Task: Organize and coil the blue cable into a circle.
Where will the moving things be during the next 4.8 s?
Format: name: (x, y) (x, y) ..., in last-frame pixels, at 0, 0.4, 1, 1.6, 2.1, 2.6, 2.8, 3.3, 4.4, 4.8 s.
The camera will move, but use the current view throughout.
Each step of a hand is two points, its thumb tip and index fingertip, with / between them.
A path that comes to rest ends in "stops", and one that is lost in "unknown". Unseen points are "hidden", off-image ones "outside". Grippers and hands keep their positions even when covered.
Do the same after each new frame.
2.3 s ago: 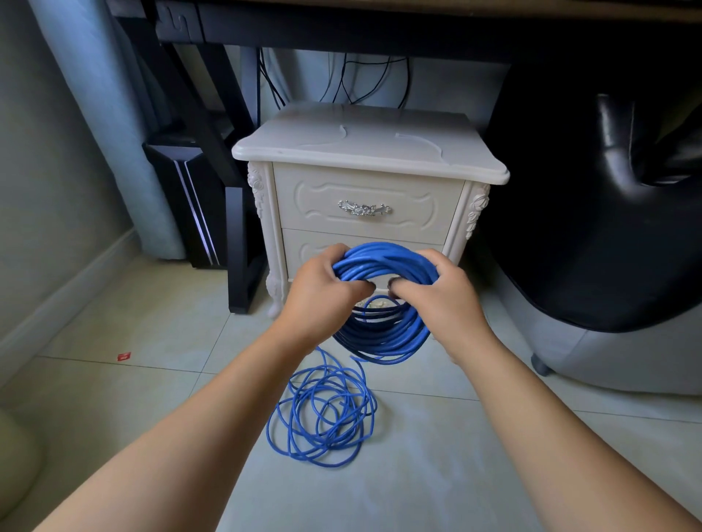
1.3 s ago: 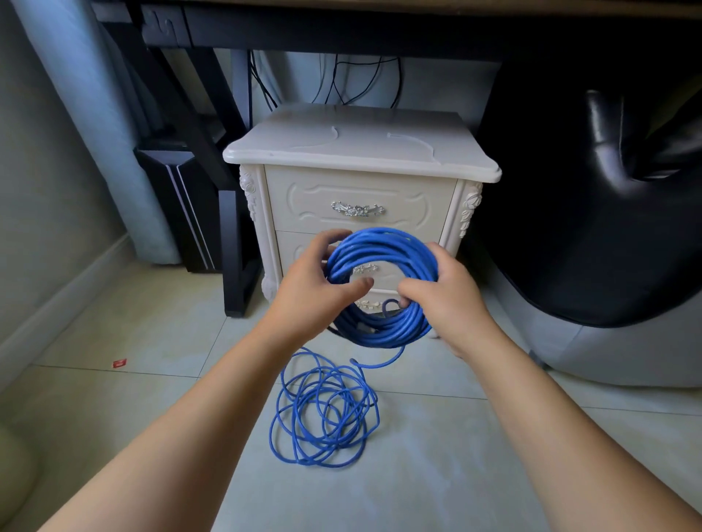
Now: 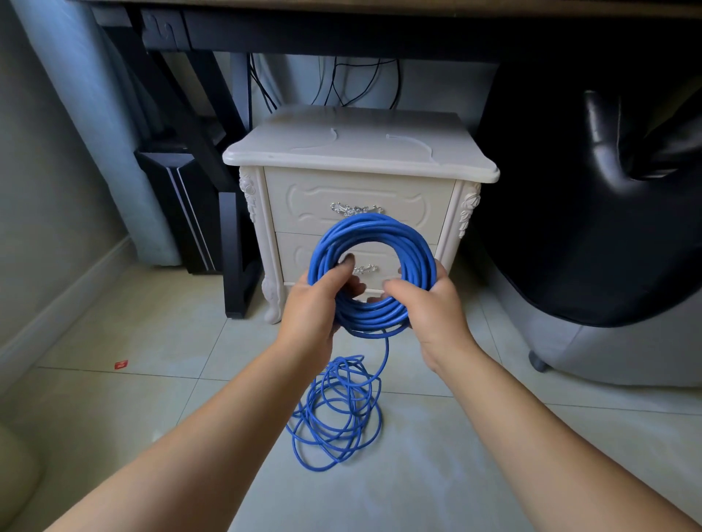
blue cable: (372, 274) (377, 294) (379, 302) (361, 269) (375, 300) (371, 309) (371, 300) (359, 273) (366, 281) (384, 284)
left hand: (354, 262)/(354, 266) (368, 283)/(360, 254) (371, 288)/(367, 277) (340, 259)/(333, 249) (366, 284)/(359, 248) (365, 288)/(358, 275) (361, 274)/(352, 259) (341, 259)/(341, 261) (349, 256)/(341, 255) (371, 271)/(364, 272)
right hand: (384, 286)/(398, 273) (395, 294)/(395, 266) (381, 297)/(384, 261) (367, 291)/(377, 265) (398, 293)/(394, 272) (376, 289)/(381, 261) (373, 283)/(383, 259) (371, 288)/(383, 266) (372, 292)/(380, 272) (402, 300)/(403, 276)

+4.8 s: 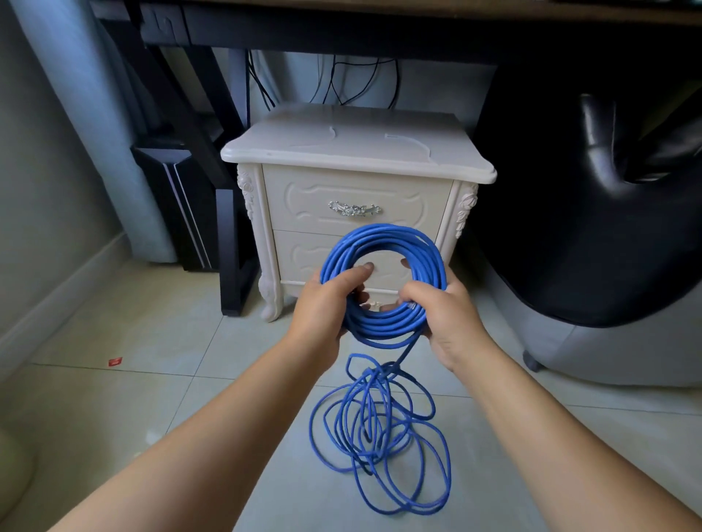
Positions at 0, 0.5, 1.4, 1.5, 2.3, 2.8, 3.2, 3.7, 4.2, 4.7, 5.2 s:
blue cable: (383, 283) (371, 324) (387, 268) (390, 268) (370, 282) (398, 256) (379, 293) (380, 297) (358, 264) (379, 281) (371, 303)
left hand: (370, 270)/(363, 271) (369, 315)/(374, 284) (372, 260)/(363, 265) (381, 266)/(366, 266) (356, 263)/(349, 252) (378, 252)/(374, 261) (375, 272)/(371, 247) (371, 273)/(360, 269) (337, 250)/(334, 251) (369, 272)/(355, 250) (363, 286)/(359, 271)
right hand: (400, 299)/(402, 275) (385, 319)/(366, 284) (395, 291)/(401, 271) (403, 290)/(406, 269) (379, 286)/(389, 266) (410, 283)/(419, 267) (405, 301)/(394, 275) (382, 285)/(385, 262) (362, 291)/(377, 276) (396, 296)/(400, 272) (381, 295)/(386, 267)

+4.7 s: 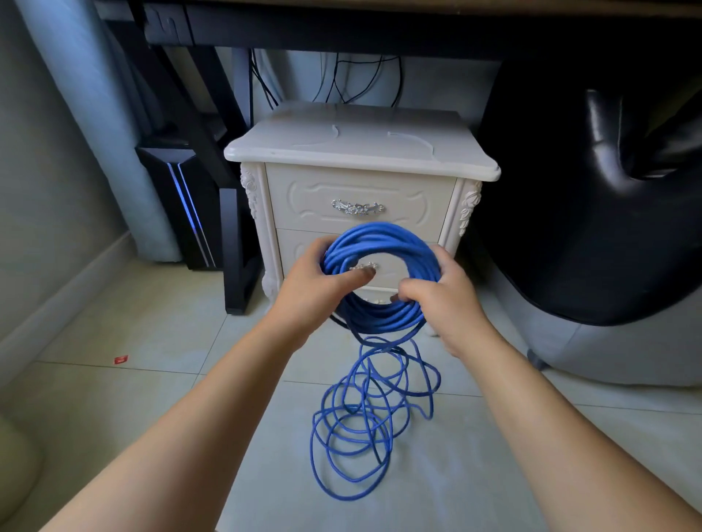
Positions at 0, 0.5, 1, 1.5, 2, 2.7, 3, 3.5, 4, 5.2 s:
blue cable: (381, 279) (373, 300) (375, 270) (385, 277) (376, 318) (363, 268) (376, 274) (371, 306) (360, 274) (434, 254)
left hand: (371, 270)/(357, 247) (365, 284)/(361, 269) (356, 260)/(349, 257) (376, 270)/(364, 253) (365, 301)/(360, 285) (348, 258)/(341, 255) (364, 264)/(358, 261) (361, 289)/(356, 270) (344, 256)/(335, 248) (363, 280)/(376, 288)
right hand: (398, 293)/(403, 269) (383, 293)/(389, 265) (370, 297)/(386, 278) (404, 293)/(404, 263) (387, 297)/(380, 265) (371, 284)/(380, 265) (389, 296)/(401, 273) (381, 301)/(373, 269) (372, 288)/(380, 271) (430, 273)/(435, 264)

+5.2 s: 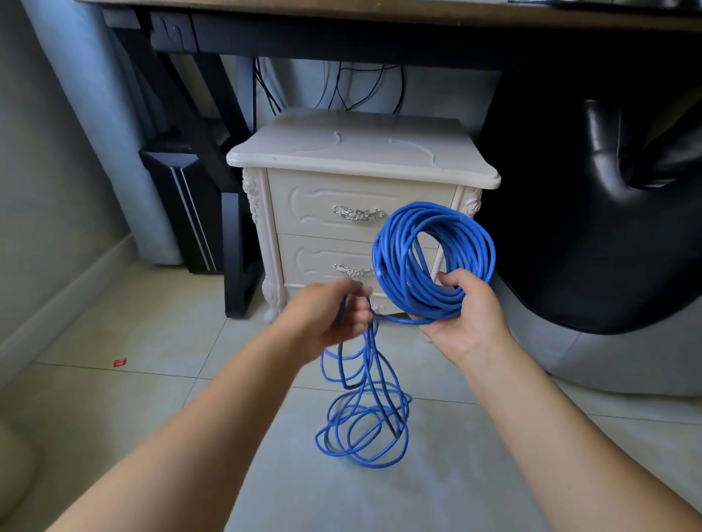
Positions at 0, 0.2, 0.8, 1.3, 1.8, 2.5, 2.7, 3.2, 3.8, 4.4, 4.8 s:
blue cable: (433, 261) (419, 263) (444, 249) (468, 255) (460, 251) (484, 230) (472, 261) (398, 331) (366, 344) (383, 331) (350, 273)
left hand: (362, 286)/(375, 294) (362, 280)/(378, 290) (359, 331)/(378, 347) (333, 282)/(346, 290) (344, 311)/(354, 329) (376, 310)/(384, 311) (374, 301)/(387, 298) (381, 294)/(370, 287) (353, 317)/(369, 286) (381, 316)/(381, 268) (328, 249)/(322, 243)
right hand: (429, 280)/(434, 272) (419, 282)/(422, 271) (438, 270)/(443, 261) (467, 277)/(485, 277) (452, 271)/(455, 264) (474, 259)/(493, 264) (483, 278)/(492, 271) (421, 321)/(415, 305) (387, 337)/(386, 321) (404, 323)/(402, 307) (438, 297)/(431, 292)

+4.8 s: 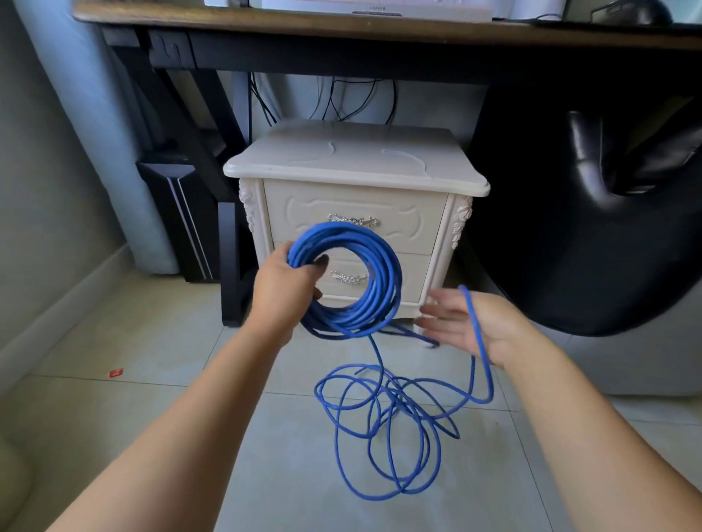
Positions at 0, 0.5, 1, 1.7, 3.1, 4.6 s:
blue cable: (346, 280) (354, 276) (364, 288) (361, 315) (371, 286) (347, 295)
left hand: (324, 258)/(319, 251) (329, 253)/(324, 253) (345, 283)/(339, 284) (349, 306)/(354, 285) (355, 286)/(351, 281) (326, 287)/(330, 258)
right hand: (432, 302)/(425, 298) (358, 286)/(375, 258) (376, 301)/(388, 282) (372, 309)/(366, 274) (385, 307)/(389, 294) (406, 251)/(382, 256)

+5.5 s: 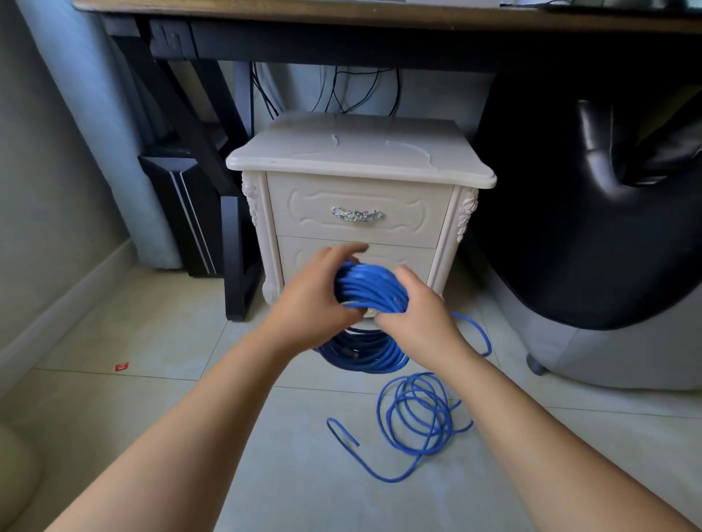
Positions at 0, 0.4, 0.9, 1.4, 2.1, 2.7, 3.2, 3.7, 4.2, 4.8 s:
blue cable: (365, 316) (365, 316) (363, 283) (374, 311) (366, 290) (380, 276) (368, 333) (391, 280) (393, 293) (363, 291)
left hand: (361, 307)/(368, 250) (351, 298)/(347, 286) (343, 275)/(336, 267) (365, 301)/(367, 255) (344, 289)/(336, 278) (373, 296)/(361, 274) (364, 313)/(366, 284) (336, 281)/(353, 319) (382, 276)/(381, 283) (331, 308)/(343, 280)
right hand: (379, 318)/(380, 296) (363, 307)/(367, 272) (367, 292)/(385, 273) (388, 306)/(383, 274) (368, 297)/(378, 256) (400, 294)/(407, 273) (381, 311)/(376, 281) (419, 285)/(426, 277) (418, 300)/(421, 287) (371, 298)/(378, 274)

